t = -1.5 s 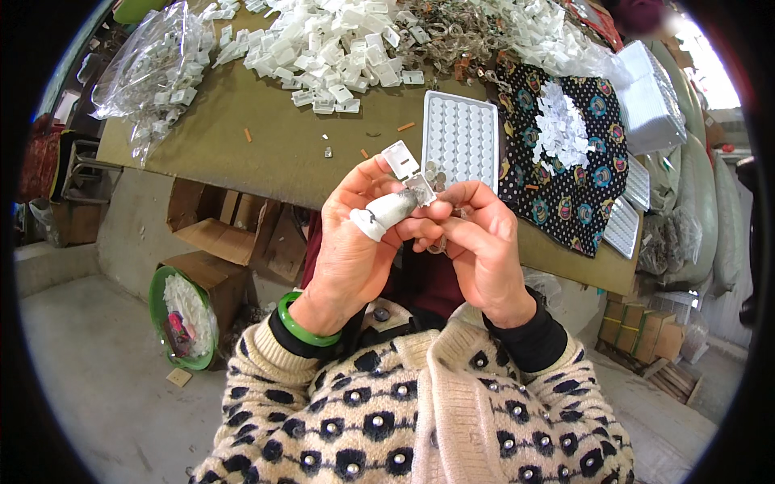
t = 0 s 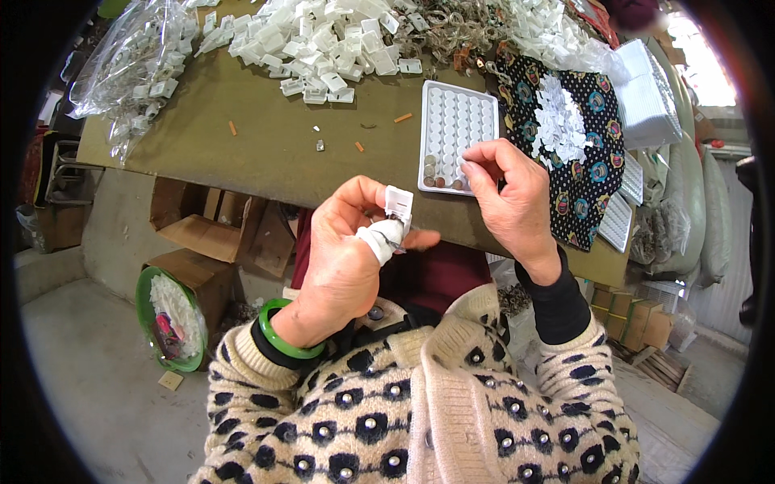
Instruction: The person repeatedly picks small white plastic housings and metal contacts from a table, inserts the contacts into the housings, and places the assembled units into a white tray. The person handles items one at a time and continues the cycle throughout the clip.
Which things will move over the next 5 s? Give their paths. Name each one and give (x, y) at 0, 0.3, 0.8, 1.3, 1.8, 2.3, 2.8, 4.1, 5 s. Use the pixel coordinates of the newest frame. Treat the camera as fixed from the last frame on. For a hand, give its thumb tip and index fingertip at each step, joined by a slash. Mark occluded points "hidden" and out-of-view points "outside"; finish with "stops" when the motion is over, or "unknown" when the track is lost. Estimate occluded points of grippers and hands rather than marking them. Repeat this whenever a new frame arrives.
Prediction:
white hinged plastic housing with wire: (397, 212) (413, 182) (426, 187) (443, 201) (411, 215) (412, 190) (425, 194) (440, 220) (429, 224)
small silver button battery: (457, 184) (457, 184) (459, 185) (446, 211) hidden hidden hidden hidden hidden
small silver button battery: (441, 183) (441, 183) (441, 183) (441, 183) (441, 183) (437, 177) (433, 200) hidden hidden
left hand: (404, 219)/(399, 203) (409, 206)/(407, 173) (422, 215)/(420, 179) (436, 232)/(436, 196) (406, 231)/(403, 214) (384, 208)/(405, 177) (397, 214)/(411, 190) (413, 224)/(422, 208) (410, 229)/(412, 206)
right hand: (470, 168)/(472, 163) (467, 186)/(468, 177) (466, 196)/(468, 185) (456, 232)/(463, 206) (454, 215)/(449, 195) (454, 184)/(445, 166) (444, 203)/(444, 190) (455, 192)/(444, 175) (423, 233)/(423, 199)

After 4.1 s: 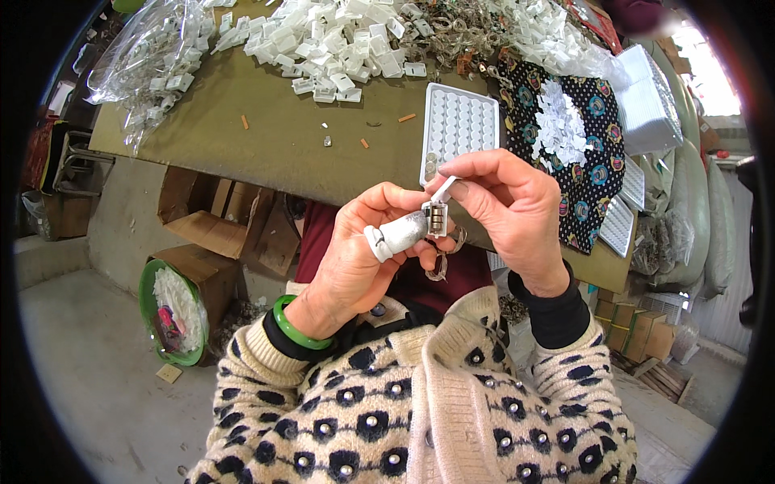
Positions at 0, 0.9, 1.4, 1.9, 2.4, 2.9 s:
white hinged plastic housing with wire: (438, 212) (428, 215) (418, 222) (427, 209) (434, 223) (440, 232)
small white plastic tab: hidden hidden hidden (544, 161) (541, 187) (453, 226)
right hand: (453, 185)/(444, 169) (422, 224)/(423, 190) (419, 230)/(417, 194) (550, 167)/(551, 158) (547, 184)/(545, 183) (456, 225)/(466, 221)

